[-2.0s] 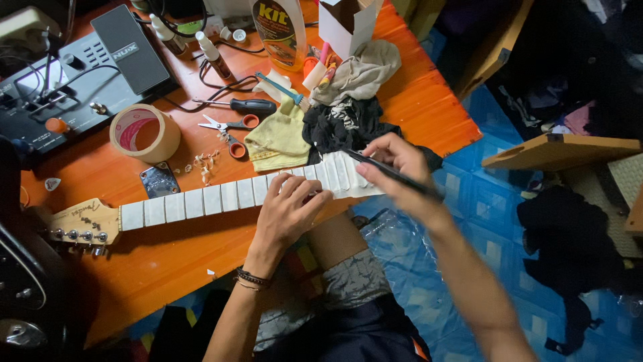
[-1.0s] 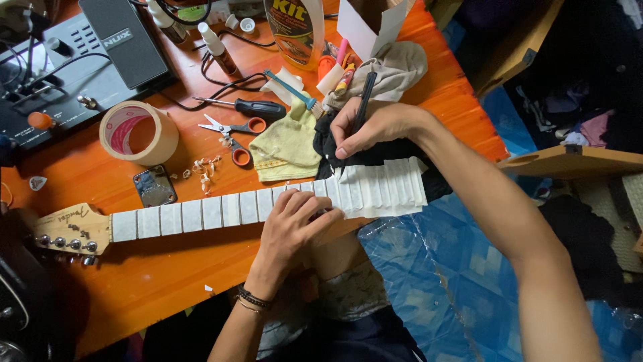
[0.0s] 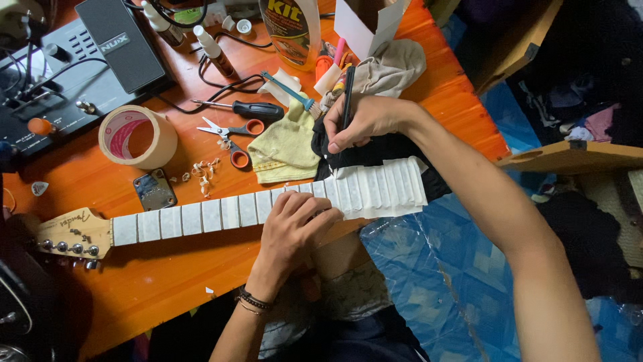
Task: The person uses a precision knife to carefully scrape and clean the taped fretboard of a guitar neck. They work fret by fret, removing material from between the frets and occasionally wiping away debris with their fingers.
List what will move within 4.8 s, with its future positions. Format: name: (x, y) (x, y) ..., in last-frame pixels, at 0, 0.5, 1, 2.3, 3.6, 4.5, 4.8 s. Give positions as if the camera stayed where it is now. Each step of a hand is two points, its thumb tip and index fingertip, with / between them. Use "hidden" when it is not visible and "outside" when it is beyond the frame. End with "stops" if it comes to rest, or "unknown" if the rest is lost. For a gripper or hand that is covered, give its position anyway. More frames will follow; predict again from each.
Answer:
black precision knife: (346, 113) (343, 113) (333, 117) (334, 120) (336, 113) (342, 110) (344, 109)
left hand: (334, 210)/(335, 215) (334, 210)/(335, 215) (331, 211)/(336, 214) (332, 212)/(335, 214) (332, 214)/(336, 215) (334, 208)/(335, 207) (335, 200)/(334, 200)
right hand: (329, 154)/(336, 147) (329, 154)/(336, 146) (320, 147)/(330, 146) (322, 154)/(330, 149) (319, 141)/(327, 136) (322, 131)/(332, 127) (322, 129)/(332, 126)

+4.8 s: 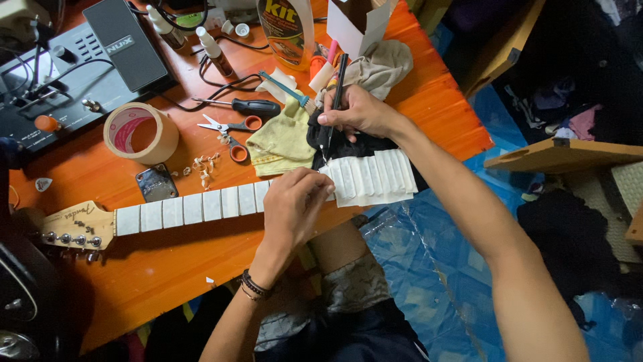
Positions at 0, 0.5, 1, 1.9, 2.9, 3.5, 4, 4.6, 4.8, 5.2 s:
black precision knife: (337, 103) (338, 103) (339, 103) (342, 101) (344, 108) (342, 116) (340, 135) (338, 138) (337, 138) (332, 137)
thin strip of masking tape: (327, 165) (327, 165) (326, 168) (278, 151) (302, 153) (291, 154) stops
left hand: (330, 186)/(329, 186) (329, 181)/(328, 183) (325, 174)/(324, 175) (269, 145)/(283, 137) (322, 157)/(315, 155) (307, 151)/(299, 154) stops
right hand: (317, 121)/(326, 119) (317, 122)/(327, 118) (319, 121)/(328, 119) (321, 114)/(331, 114) (325, 132)/(333, 127) (325, 147)/(333, 142) (323, 168)/(329, 163) (323, 171)/(329, 166) (323, 171)/(330, 165) (320, 172)/(324, 164)

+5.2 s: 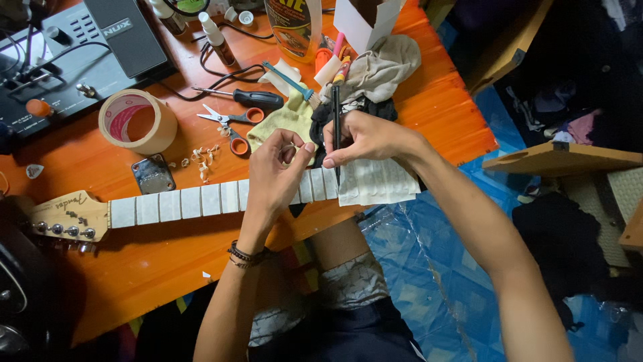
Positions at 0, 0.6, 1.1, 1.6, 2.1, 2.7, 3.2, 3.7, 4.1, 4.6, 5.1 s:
black precision knife: (337, 133) (338, 129) (336, 132) (334, 132) (331, 131) (333, 120) (336, 112) (338, 106) (339, 106) (342, 104) (364, 94)
thin strip of masking tape: (291, 148) (293, 148) (292, 147) (292, 147) (293, 148) (292, 148) (292, 149) (294, 150) (297, 152) (303, 161) hidden
left hand: (311, 146)/(303, 149) (313, 147)/(304, 150) (312, 148)/(304, 150) (313, 147)/(304, 151) (313, 147)/(304, 152) (312, 148)/(303, 152) (311, 148)/(303, 151) (313, 148)/(303, 153) (314, 152)/(306, 156) (320, 161)/(320, 162) (325, 166)/(323, 165)
right hand: (322, 168)/(327, 160) (323, 159)/(330, 155) (323, 162)/(330, 158) (320, 162)/(327, 158) (319, 160)/(325, 153) (320, 149)/(326, 140) (321, 138)/(327, 131) (320, 131)/(327, 126) (321, 131)/(327, 124) (323, 121)/(330, 116) (340, 103)/(345, 101)

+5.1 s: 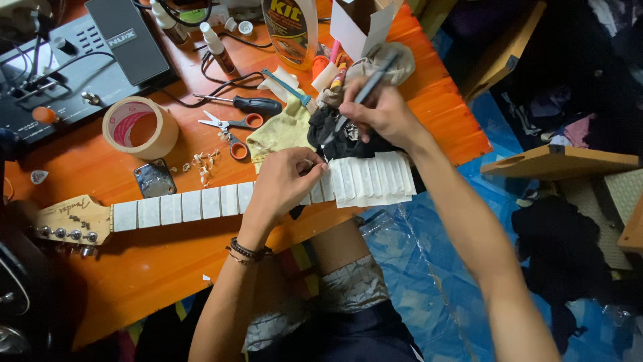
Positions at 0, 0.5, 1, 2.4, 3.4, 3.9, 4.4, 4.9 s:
black precision knife: (361, 98) (378, 180) (363, 188) (366, 191) (383, 307) (385, 308) (387, 313) (421, 289)
left hand: (324, 168)/(322, 167) (325, 168)/(326, 166) (325, 167)/(326, 169) (327, 269)/(325, 265) (217, 187)/(244, 182) (182, 144)/(184, 139) (201, 146)/(168, 180) (199, 163)/(163, 127)
right hand: (338, 106)/(343, 105) (346, 163)/(343, 153) (339, 169)/(340, 163) (343, 175)/(345, 167) (360, 295)/(376, 292) (365, 296)/(377, 293) (367, 303)/(379, 299) (403, 283)/(396, 253)

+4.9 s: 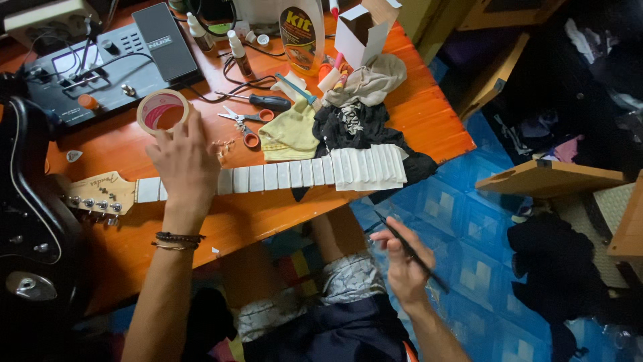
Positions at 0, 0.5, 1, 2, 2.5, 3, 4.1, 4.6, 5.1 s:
black precision knife: (410, 251) (432, 220) (430, 226) (435, 228) (399, 190) (359, 187) (345, 199) (348, 212) (350, 223)
left hand: (218, 146)/(191, 112) (331, 190)/(336, 177) (343, 178)/(321, 150) (344, 183)/(315, 145) (339, 184)/(317, 145) (329, 175)/(314, 143) stops
right hand: (393, 246)/(388, 222) (409, 201)/(407, 191) (409, 207)/(406, 197) (411, 211)/(408, 200) (372, 176)/(374, 167) (342, 168)/(339, 161) (333, 178)/(331, 174) (335, 192)/(332, 188) (338, 200)/(335, 196)

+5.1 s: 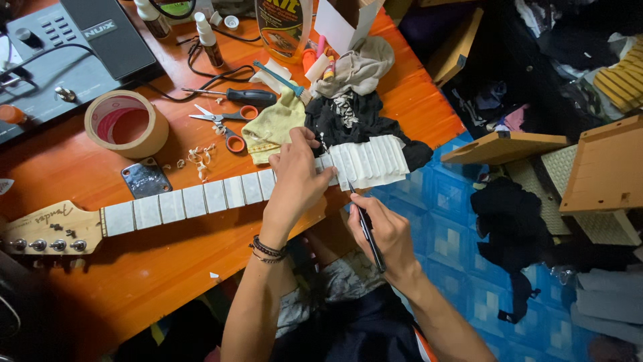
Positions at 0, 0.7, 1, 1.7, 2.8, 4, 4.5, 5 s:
black precision knife: (368, 230) (372, 241) (386, 241) (372, 191) (378, 187) (373, 215) (377, 232) (370, 239)
right hand: (351, 206)/(347, 202) (356, 218)/(353, 215) (367, 215)/(366, 211) (357, 172)/(352, 170) (360, 169)/(357, 166) (356, 196)/(356, 193) (359, 208)/(358, 206) (352, 217)/(353, 217)

